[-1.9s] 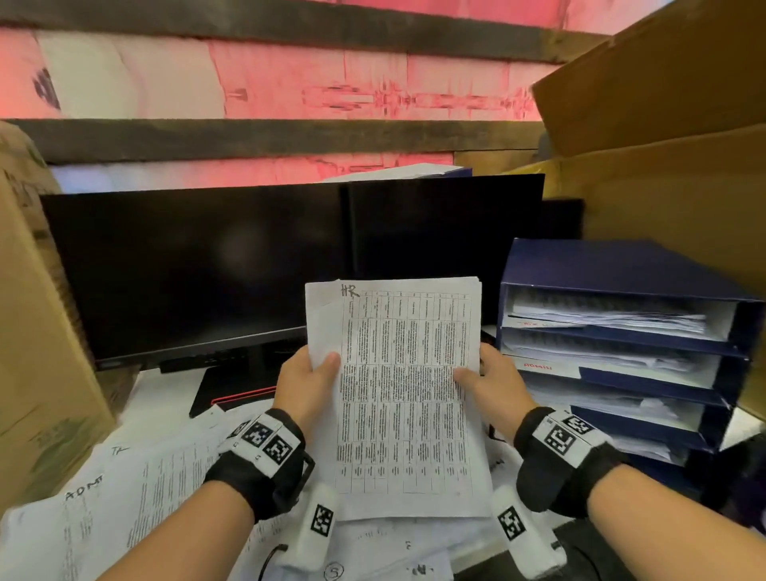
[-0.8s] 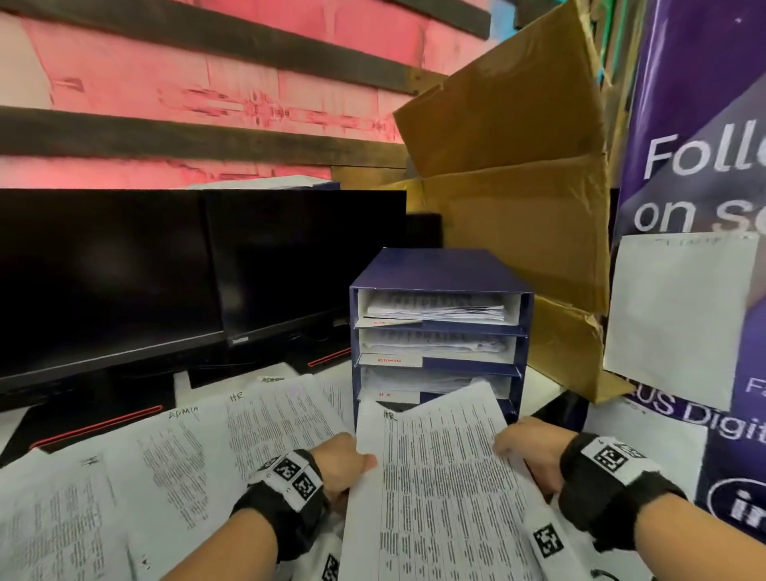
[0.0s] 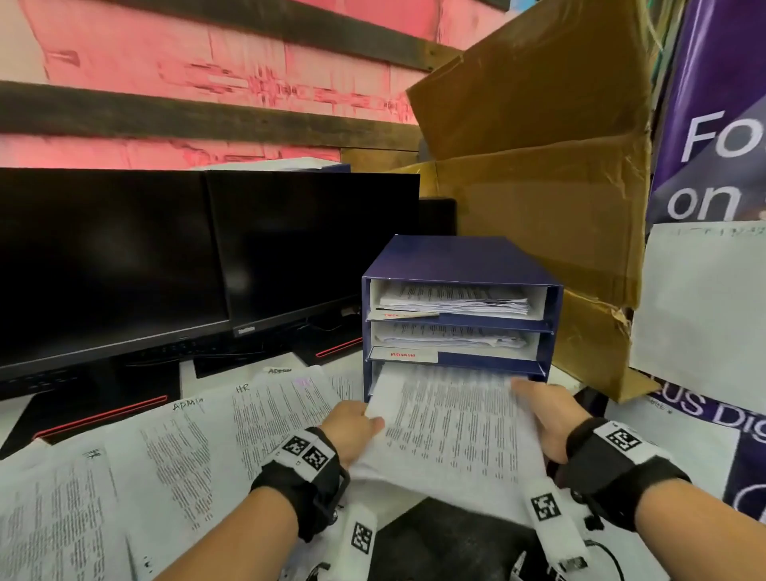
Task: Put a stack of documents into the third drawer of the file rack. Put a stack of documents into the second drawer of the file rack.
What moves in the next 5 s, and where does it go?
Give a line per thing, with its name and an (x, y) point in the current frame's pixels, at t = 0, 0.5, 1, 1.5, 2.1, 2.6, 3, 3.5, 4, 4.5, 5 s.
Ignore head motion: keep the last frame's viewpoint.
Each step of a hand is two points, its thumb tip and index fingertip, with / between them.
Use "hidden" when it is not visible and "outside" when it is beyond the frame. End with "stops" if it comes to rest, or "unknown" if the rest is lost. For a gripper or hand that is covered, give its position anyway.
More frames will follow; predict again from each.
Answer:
document stack marked HR: (449, 429) (443, 383) (423, 377) hidden hidden hidden hidden hidden hidden hidden hidden
HR document stack with purple mark: (285, 422) (285, 422) (285, 422) (278, 439) (269, 402) (321, 388) (314, 387) (307, 375) (299, 435) (425, 512) (450, 497)
document stack marked ADMIN: (182, 473) (182, 473) (182, 473) (182, 473) (182, 473) (182, 473) (222, 465) (201, 425) (179, 411) (297, 423) (289, 400)
left hand: (381, 418)/(379, 426) (397, 388)/(395, 384) (378, 398)/(386, 393) (235, 442)/(216, 451) (215, 426)/(222, 410) (249, 422)/(237, 427) (185, 430)/(152, 429) (167, 366)/(169, 366) (191, 343)/(200, 329) (249, 345)/(260, 337) (212, 327)/(222, 317)
right hand: (509, 389)/(502, 396) (501, 383)/(495, 379) (450, 403)/(440, 399) (340, 456)/(355, 451) (306, 405)/(305, 387) (360, 364)/(352, 360) (354, 361)/(346, 359) (359, 358)/(348, 352) (361, 398)/(343, 394) (492, 472)/(475, 478) (509, 455)/(512, 453)

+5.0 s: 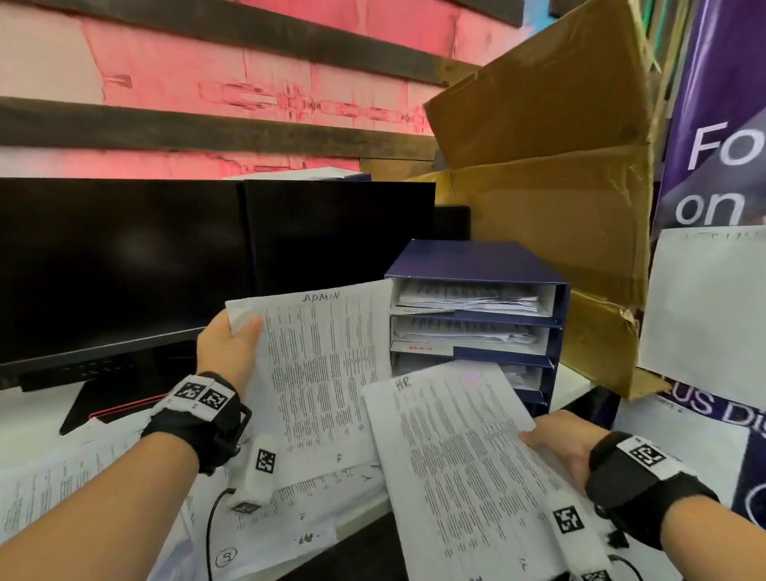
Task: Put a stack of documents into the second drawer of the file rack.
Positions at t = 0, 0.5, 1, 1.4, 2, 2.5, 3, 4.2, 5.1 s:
HR document stack with purple mark: (464, 479) (456, 395) (449, 400) (460, 404) (452, 388) (453, 386) (461, 372) hidden hidden
document stack marked ADMIN: (321, 381) (336, 384) (338, 385) (336, 390) (338, 390) (338, 389) (345, 393) (474, 424) (471, 342)
left hand: (254, 317)/(263, 308) (280, 320)/(292, 315) (283, 316)/(292, 313) (286, 320)/(293, 316) (287, 321)/(295, 316) (287, 321)/(296, 317) (292, 325)/(301, 320) (407, 364)/(408, 377) (411, 343)/(414, 340)
right hand: (520, 442)/(523, 442) (518, 392)/(509, 392) (514, 380)/(509, 385) (502, 393)/(504, 399) (499, 393)/(483, 403) (491, 399)/(487, 397) (473, 386)/(470, 377) (512, 365)/(518, 375) (520, 349)/(517, 359)

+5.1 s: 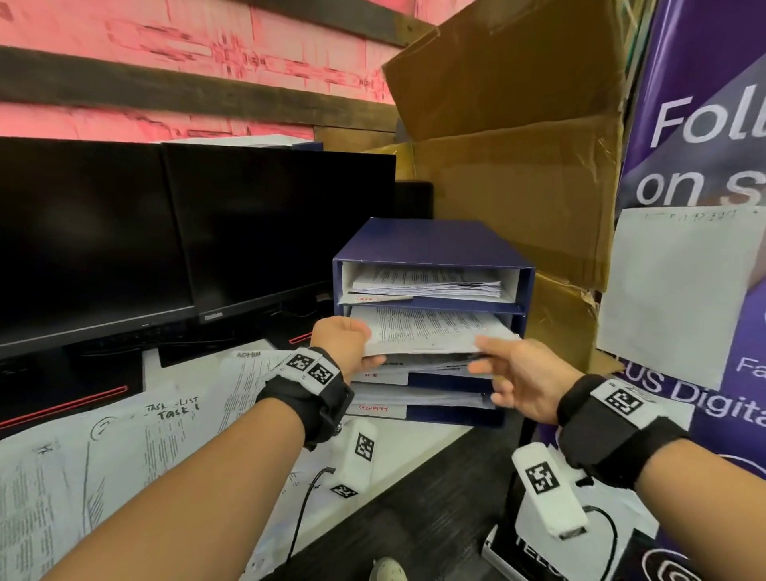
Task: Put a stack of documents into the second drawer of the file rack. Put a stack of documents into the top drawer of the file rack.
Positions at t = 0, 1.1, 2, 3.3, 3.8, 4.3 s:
document stack with bold scribbled ADMIN heading: (245, 383) (245, 383) (225, 416) (199, 427) (203, 433) (185, 420)
document stack marked Task List: (156, 449) (156, 449) (156, 449) (165, 488) (167, 474) (239, 546)
left hand: (366, 334)/(368, 332) (394, 397)/(382, 380) (205, 443)/(190, 442) (151, 455)/(121, 444) (150, 423)/(149, 421) (155, 357)/(171, 361)
right hand: (482, 339)/(479, 350) (456, 406)/(433, 364) (322, 427)/(315, 415) (328, 381)/(319, 376) (329, 392)/(320, 385) (324, 360)/(318, 349)

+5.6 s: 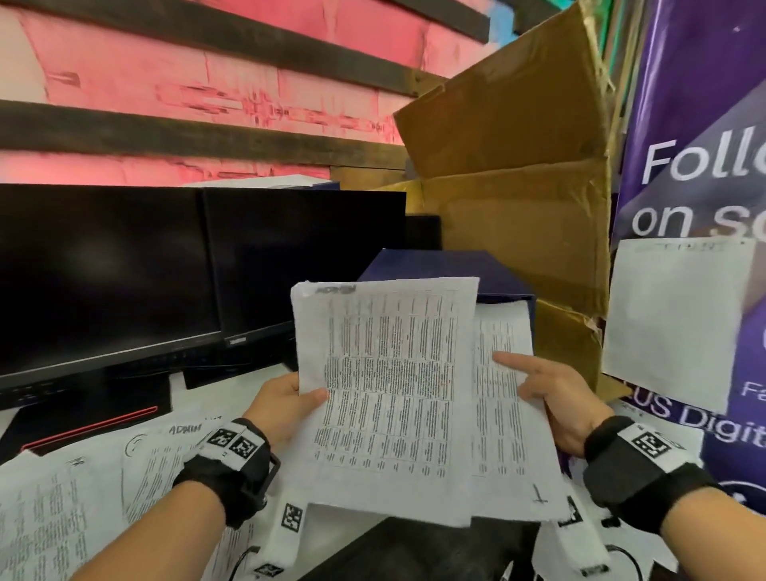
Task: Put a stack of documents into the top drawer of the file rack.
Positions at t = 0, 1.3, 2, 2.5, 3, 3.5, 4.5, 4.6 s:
document stack with bold scribbled ADMIN heading: (385, 395) (407, 411) (390, 436) (384, 444) (389, 472) (407, 469) (416, 408) (421, 401)
document stack marked Task List: (509, 413) (430, 306) (420, 310) (437, 305) stops
left hand: (324, 394)/(332, 387) (344, 375)/(354, 371) (328, 399)/(339, 398) (326, 412)/(327, 413) (328, 420)/(333, 436) (339, 423)/(348, 440) (327, 384)/(343, 387) (341, 388)/(349, 392)
right hand: (516, 392)/(487, 360) (483, 318)/(481, 320) (459, 326)/(451, 308) (462, 335)/(463, 309) (475, 407)/(461, 402) (488, 380)/(488, 375) (486, 391)/(474, 376) (497, 375)/(480, 361)

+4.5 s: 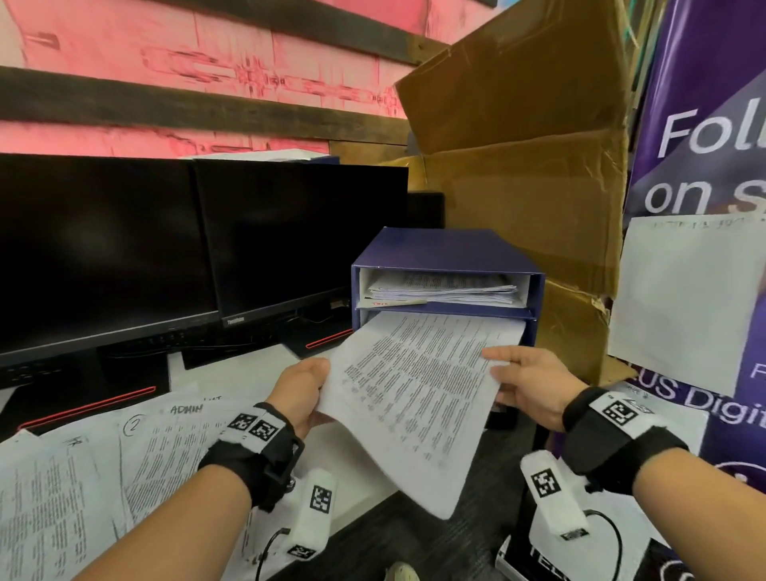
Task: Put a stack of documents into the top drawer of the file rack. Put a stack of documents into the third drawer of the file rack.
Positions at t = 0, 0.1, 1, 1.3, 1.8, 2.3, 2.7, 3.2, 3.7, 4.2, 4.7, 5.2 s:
document stack with bold scribbled ADMIN heading: (419, 389) (424, 383) (438, 324) (433, 323) hidden hidden hidden hidden hidden hidden hidden hidden
ADMIN document stack with corner note: (168, 455) (168, 455) (168, 455) (168, 455) (168, 455) (168, 455) (214, 491) (212, 440) (238, 409) (262, 343) (325, 381) (437, 435)
document stack with H-R corner label: (46, 509) (46, 509) (46, 509) (46, 509) (46, 509) (46, 509) (6, 514) (77, 523) (166, 502) (246, 478) (242, 460) (323, 486)
left hand: (328, 365)/(344, 367) (342, 369)/(351, 373) (396, 342)/(383, 322) (374, 354)/(395, 345) (291, 372)/(303, 372) (118, 435)/(117, 439) (150, 507)/(146, 485) (23, 533)/outside (87, 511)/(22, 505) (152, 459)/(123, 484) (154, 410)/(165, 404) (253, 410)/(269, 407)
right hand: (491, 372)/(479, 357) (503, 356)/(486, 342) (497, 345)/(486, 324) (485, 348)/(492, 324) (393, 367)/(381, 363) (291, 434)/(290, 415) (271, 435)/(290, 396) (290, 383)/(280, 388) (295, 384)/(285, 383) (318, 367)/(305, 362) (363, 364)/(347, 356) (451, 408)/(430, 404)

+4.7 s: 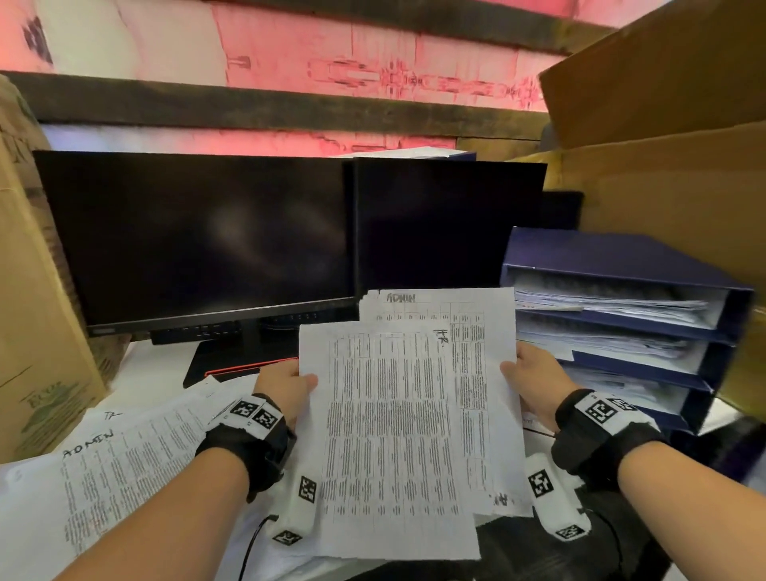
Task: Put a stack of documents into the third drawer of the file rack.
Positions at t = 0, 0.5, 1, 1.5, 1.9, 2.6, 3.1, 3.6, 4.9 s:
ADMIN document stack with corner note: (473, 377) (595, 455) (627, 395) (622, 390) (631, 349) (605, 350) (607, 334) (590, 335) (590, 335)
document stack with H-R corner label: (383, 437) (474, 485) (591, 511) (603, 511) (603, 459) (583, 464) (540, 442) (580, 499) (606, 463)
left hand: (315, 378)/(323, 373) (400, 393)/(415, 393) (513, 399)/(516, 407) (537, 412)/(534, 422) (515, 363)/(524, 366) (507, 372)/(515, 377) (459, 359)/(469, 369) (487, 419)/(488, 430) (520, 409)/(519, 418)
right hand: (505, 366)/(487, 355) (607, 430)/(579, 421) (702, 420)/(693, 418) (698, 412)/(691, 409) (669, 411)/(662, 433) (660, 389)/(648, 394) (634, 358)/(624, 352) (629, 467)/(611, 458) (667, 411)/(654, 421)

